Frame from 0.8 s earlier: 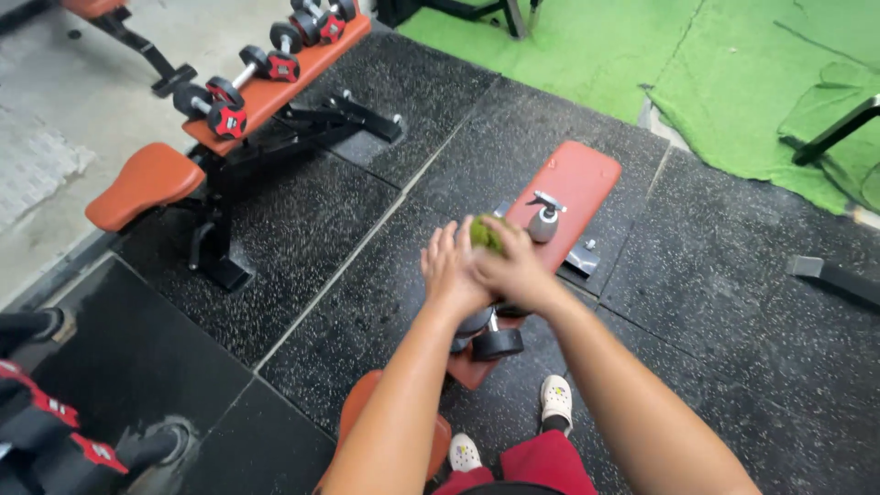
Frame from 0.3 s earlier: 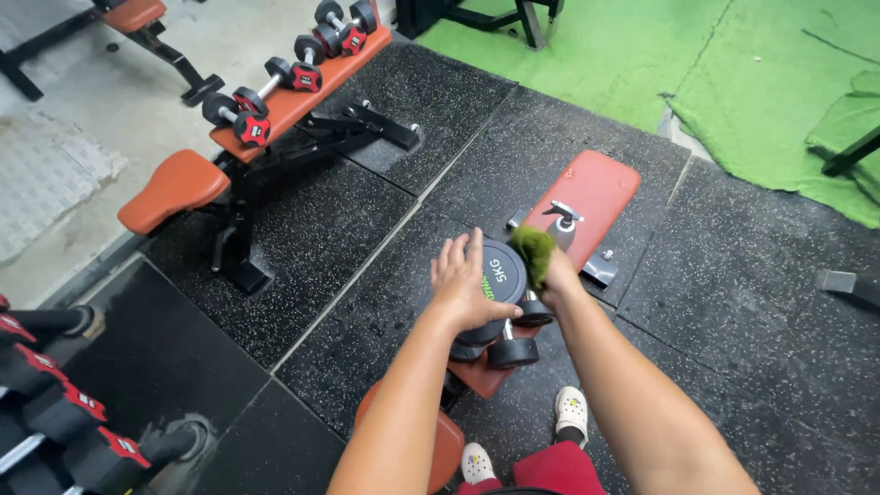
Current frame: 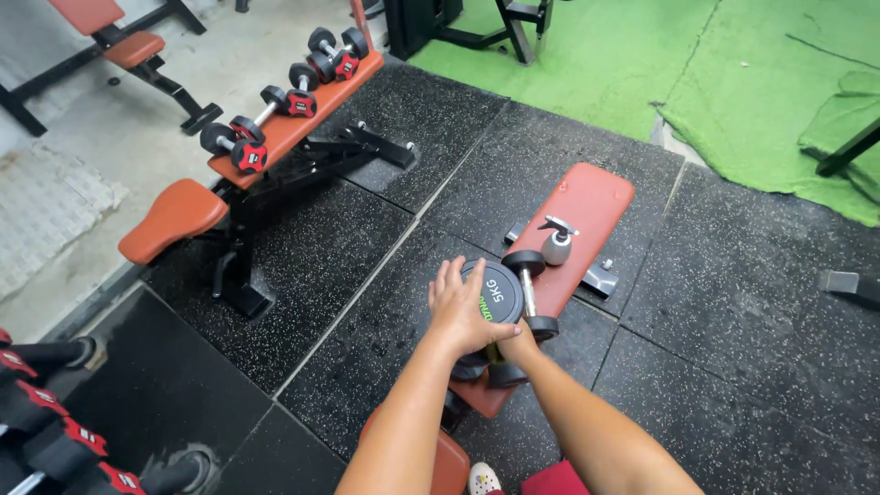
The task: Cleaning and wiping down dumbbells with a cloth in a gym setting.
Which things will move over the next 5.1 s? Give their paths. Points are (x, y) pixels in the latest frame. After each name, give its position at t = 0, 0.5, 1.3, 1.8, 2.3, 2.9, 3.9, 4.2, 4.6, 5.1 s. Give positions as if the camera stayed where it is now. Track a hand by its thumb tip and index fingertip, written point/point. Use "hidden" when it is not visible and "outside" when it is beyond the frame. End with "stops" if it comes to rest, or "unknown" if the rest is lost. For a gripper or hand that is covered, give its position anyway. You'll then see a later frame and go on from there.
green cleaning cloth: (494, 353) (510, 376) (503, 385) (499, 385) (493, 386) outside outside outside outside hidden
black 5 kg dumbbell with green lettering: (484, 311) (488, 314) (483, 315) (476, 311) (452, 373) outside outside outside hidden hidden
left hand: (518, 339)/(477, 260) (517, 338)/(482, 261) (503, 313)/(464, 287) (496, 325)/(473, 313) (443, 366)/(415, 360) outside outside outside unknown
right hand: (486, 316)/(485, 296) (519, 346)/(499, 343) (476, 340)/(468, 324) unknown

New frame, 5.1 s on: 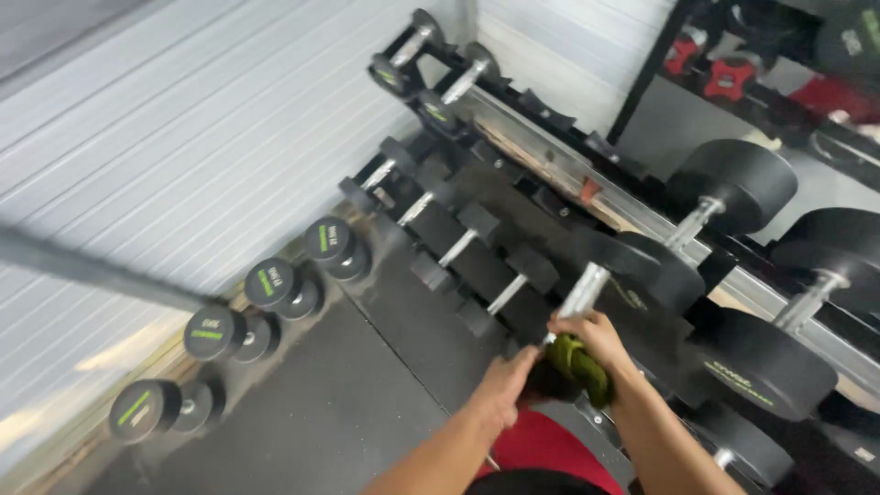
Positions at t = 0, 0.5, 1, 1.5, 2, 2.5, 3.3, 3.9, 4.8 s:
green cleaning cloth: (579, 367) (558, 251) (575, 157) (565, 117) (629, 242) (622, 486) outside outside outside
black 5 kg dumbbell with green lettering: (580, 302) (580, 199) (595, 120) (581, 89) hidden hidden hidden hidden hidden
left hand: (537, 348)/(526, 359) (537, 224)/(536, 234) (562, 142)/(564, 157) (553, 112)/(540, 87) (623, 228)/(639, 228) (638, 475)/(650, 489) outside outside outside
right hand: (558, 326)/(556, 322) (555, 213)/(560, 216) (577, 128)/(583, 137) (588, 93)/(597, 99) (648, 258)/(645, 261) (601, 480)/outside outside outside outside

